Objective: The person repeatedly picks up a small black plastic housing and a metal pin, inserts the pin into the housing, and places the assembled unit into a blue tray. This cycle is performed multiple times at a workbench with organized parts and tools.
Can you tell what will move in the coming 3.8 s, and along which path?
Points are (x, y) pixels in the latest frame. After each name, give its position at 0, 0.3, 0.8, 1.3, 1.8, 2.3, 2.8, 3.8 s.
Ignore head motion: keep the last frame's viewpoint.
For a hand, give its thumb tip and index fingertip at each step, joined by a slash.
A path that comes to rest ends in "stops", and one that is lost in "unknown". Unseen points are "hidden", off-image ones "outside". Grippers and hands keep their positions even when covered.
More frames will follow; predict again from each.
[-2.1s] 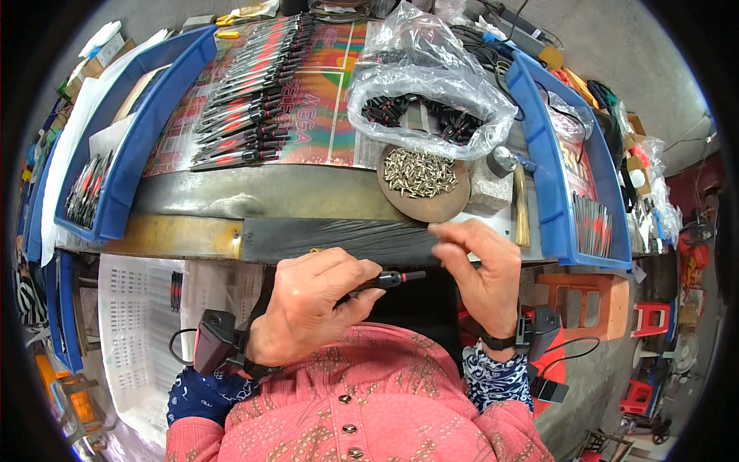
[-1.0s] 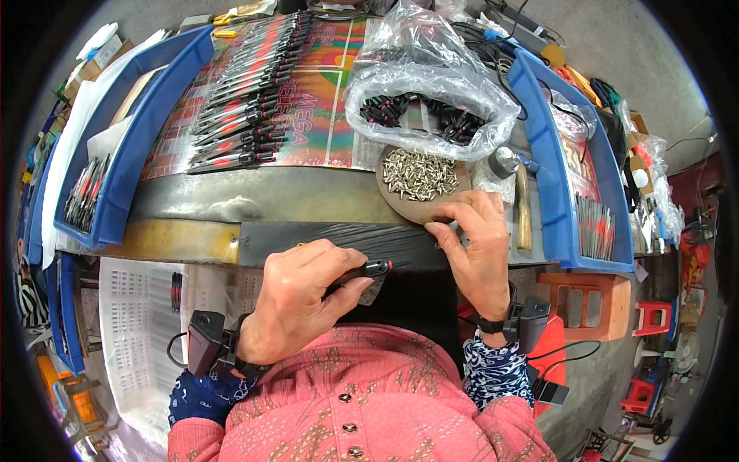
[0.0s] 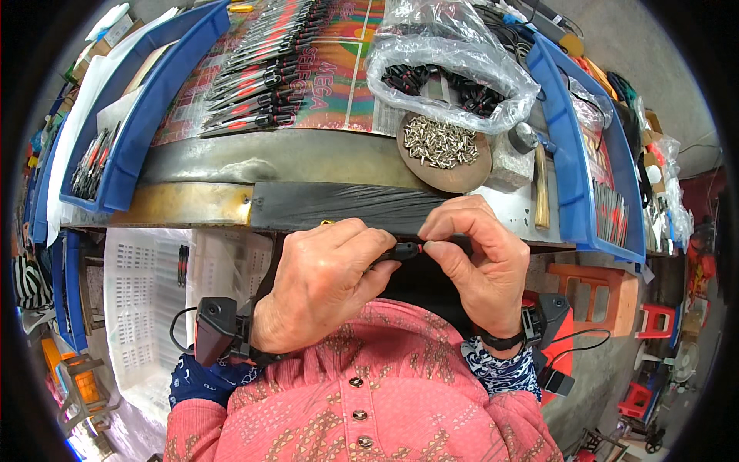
assembled black and red drawing compass: (397, 251) (399, 254) (400, 252) (400, 250) (405, 242) (409, 246) (400, 224) (389, 232)
left hand: (387, 266)/(389, 242) (391, 271)/(388, 251) (387, 270)/(386, 251) (387, 268)/(388, 247) (390, 258)/(390, 238) (395, 259)/(397, 240) (386, 242)/(388, 223) (378, 248)/(373, 230)
right hand: (428, 243)/(435, 234) (417, 246)/(422, 237) (414, 246)/(421, 236) (415, 253)/(417, 238) (424, 242)/(424, 224) (417, 237)/(416, 240) (456, 193)/(464, 169) (456, 209)/(457, 199)

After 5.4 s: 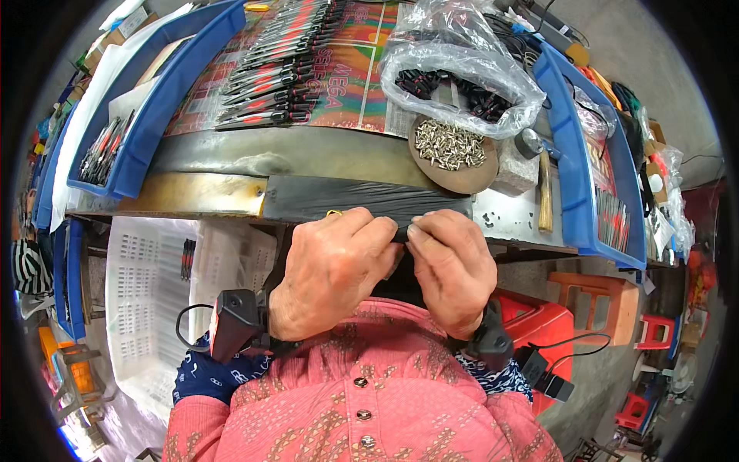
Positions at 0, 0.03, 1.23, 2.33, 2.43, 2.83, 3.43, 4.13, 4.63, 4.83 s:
assembled black and red drawing compass: (401, 233) (401, 233) (404, 245) (402, 240) (401, 240) (398, 241) (398, 247) stops
left hand: (382, 247)/(387, 228) (383, 246)/(387, 227) (390, 256)/(396, 236) (391, 254)/(388, 239) (386, 253)/(386, 237) (381, 252)/(387, 235) (384, 258)/(387, 239) stops
right hand: (417, 247)/(418, 226) (418, 245)/(418, 224) (420, 237)/(404, 229) (426, 228)/(401, 227) (420, 229)/(400, 227) (408, 234)/(398, 232) (414, 239)/(397, 233) (407, 237)/(399, 232) (409, 235)/(399, 236) (405, 242)/(397, 240)

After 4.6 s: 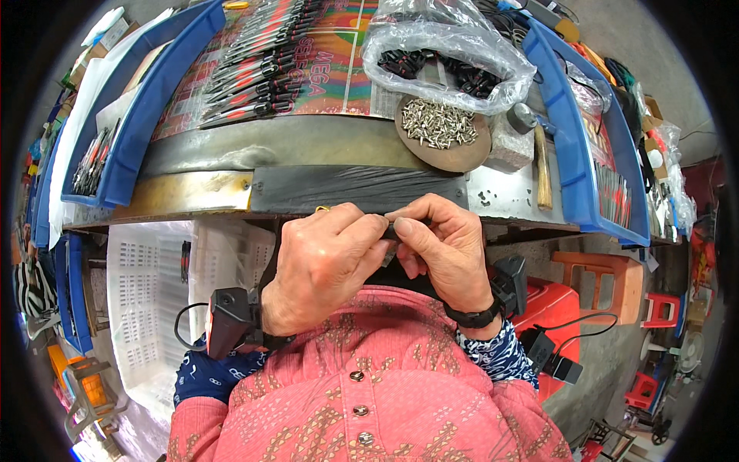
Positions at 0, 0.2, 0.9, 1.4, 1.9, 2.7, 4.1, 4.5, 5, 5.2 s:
assembled black and red drawing compass: (390, 230) (389, 233) (390, 233) (390, 240) (389, 249) (393, 258) (395, 255) (376, 255) (326, 172) (255, 95)
left hand: (379, 242)/(378, 229) (376, 244)/(380, 228) (380, 243)/(379, 233) (386, 248)/(377, 238) (390, 256)/(377, 259) (396, 263)/(386, 268) (389, 261)/(385, 259) (373, 265)/(374, 244) (305, 189)/(309, 164) (248, 106)/(254, 85)
right hand: (400, 219)/(391, 220) (397, 226)/(389, 224) (400, 219)/(389, 219) (403, 231)/(389, 227) (394, 243)/(383, 241) (403, 255)/(394, 246) (408, 239)/(393, 244) (401, 237)/(390, 241) (432, 218)/(425, 201) (449, 207)/(441, 200)

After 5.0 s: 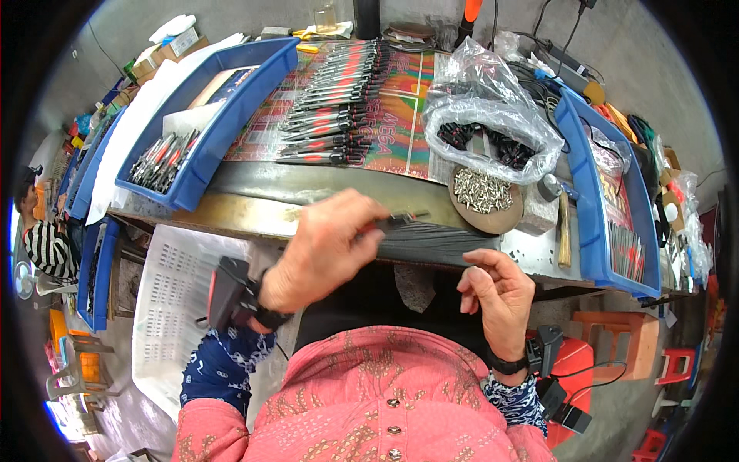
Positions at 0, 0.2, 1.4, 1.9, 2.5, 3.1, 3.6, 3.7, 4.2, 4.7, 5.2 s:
assembled black and red drawing compass: (390, 222) (333, 144) (346, 108) hidden hidden hidden hidden hidden hidden hidden hidden
metal compass leg with red grip: hidden hidden hidden hidden hidden hidden (173, 152) (171, 148) (222, 135) (302, 159) (353, 179)
left hand: (371, 233)/(378, 214) (326, 153)/(332, 135) (332, 109)/(342, 99) (235, 126)/(240, 118) (196, 143)/(193, 140) (196, 142)/(180, 145) (168, 134)/(168, 129) (164, 130)/(166, 117) (221, 128)/(232, 110) (305, 135)/(310, 131) (356, 158)/(360, 158)
right hand: (471, 269)/(466, 255) (485, 262)/(479, 256) (486, 263)/(479, 262) (489, 260)/(482, 261) (474, 263)/(469, 264) (483, 270)/(480, 270) (596, 244)/(596, 244) (620, 237)/(618, 238) (606, 226)/(604, 214) (608, 231)/(611, 225) (614, 232)/(621, 231)

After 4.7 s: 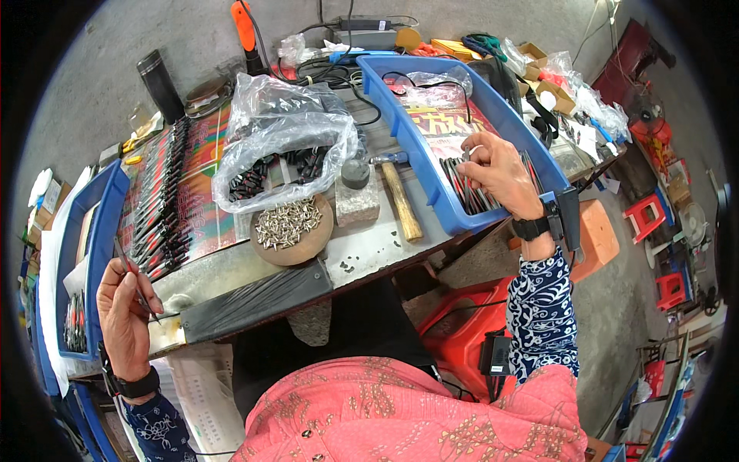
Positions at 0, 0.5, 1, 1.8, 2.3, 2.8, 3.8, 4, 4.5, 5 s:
metal compass leg with red grip: (137, 290) (166, 291) (235, 330) (269, 326) (269, 323) (269, 321) (270, 321) (262, 310) (223, 264) (210, 233)
pointed metal compass leg with red grip: (472, 162) (462, 166) (330, 312) (284, 326) (281, 325) (283, 322) (279, 323) (268, 312) (229, 263) (217, 232)
left hand: (129, 272)/(132, 264) (157, 276)/(163, 271) (233, 322)/(234, 313) (269, 333)/(275, 327) (269, 331)/(274, 325) (269, 326)/(273, 321) (268, 321)/(272, 320) (250, 302)/(259, 302) (215, 249)/(221, 243) (203, 211)/(210, 205)
right hand: (462, 169)/(465, 160) (444, 176)/(456, 169) (316, 326)/(307, 293) (276, 351)/(264, 302) (273, 349)/(260, 296) (276, 347)/(263, 298) (271, 343)/(257, 295) (261, 326)/(249, 278) (214, 276)/(211, 244) (196, 241)/(197, 217)

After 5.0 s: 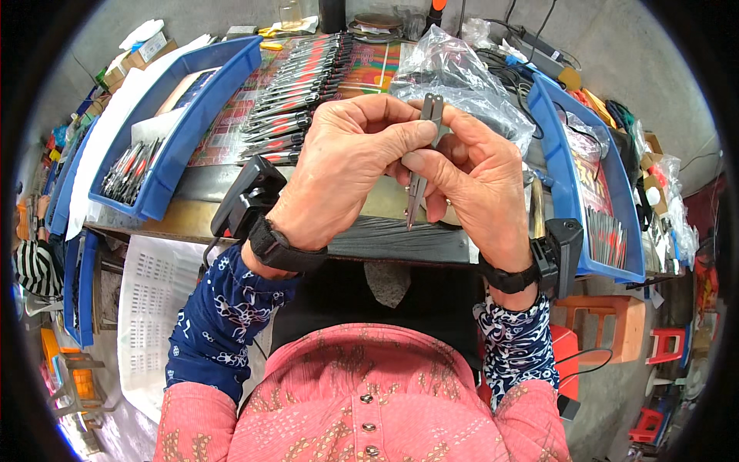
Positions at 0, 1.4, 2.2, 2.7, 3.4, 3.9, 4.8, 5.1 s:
metal compass leg with red grip: (419, 150) (401, 210) (368, 215) (369, 217) (393, 252) (395, 263) (391, 291) (384, 293)
pointed metal compass leg with red grip: (427, 154) (404, 215) (371, 220) (372, 221) (395, 258) (397, 269) (392, 295) (385, 296)
black plastic compass housing: hidden hidden (450, 148) (454, 142) (433, 246) (430, 258) (411, 289) (407, 291)
left hand: (428, 126)/(428, 124) (409, 227)/(408, 202) (378, 227)/(376, 206) (377, 229)/(376, 209) (396, 265)/(399, 243) (395, 277)/(397, 258) (392, 301)/(398, 282) (395, 302)/(396, 283)
right hand: (408, 148)/(407, 127) (420, 209)/(419, 196) (455, 152)/(455, 145) (459, 150)/(461, 138) (442, 254)/(441, 231) (439, 263)/(433, 245) (411, 300)/(411, 278) (413, 297)/(410, 279)

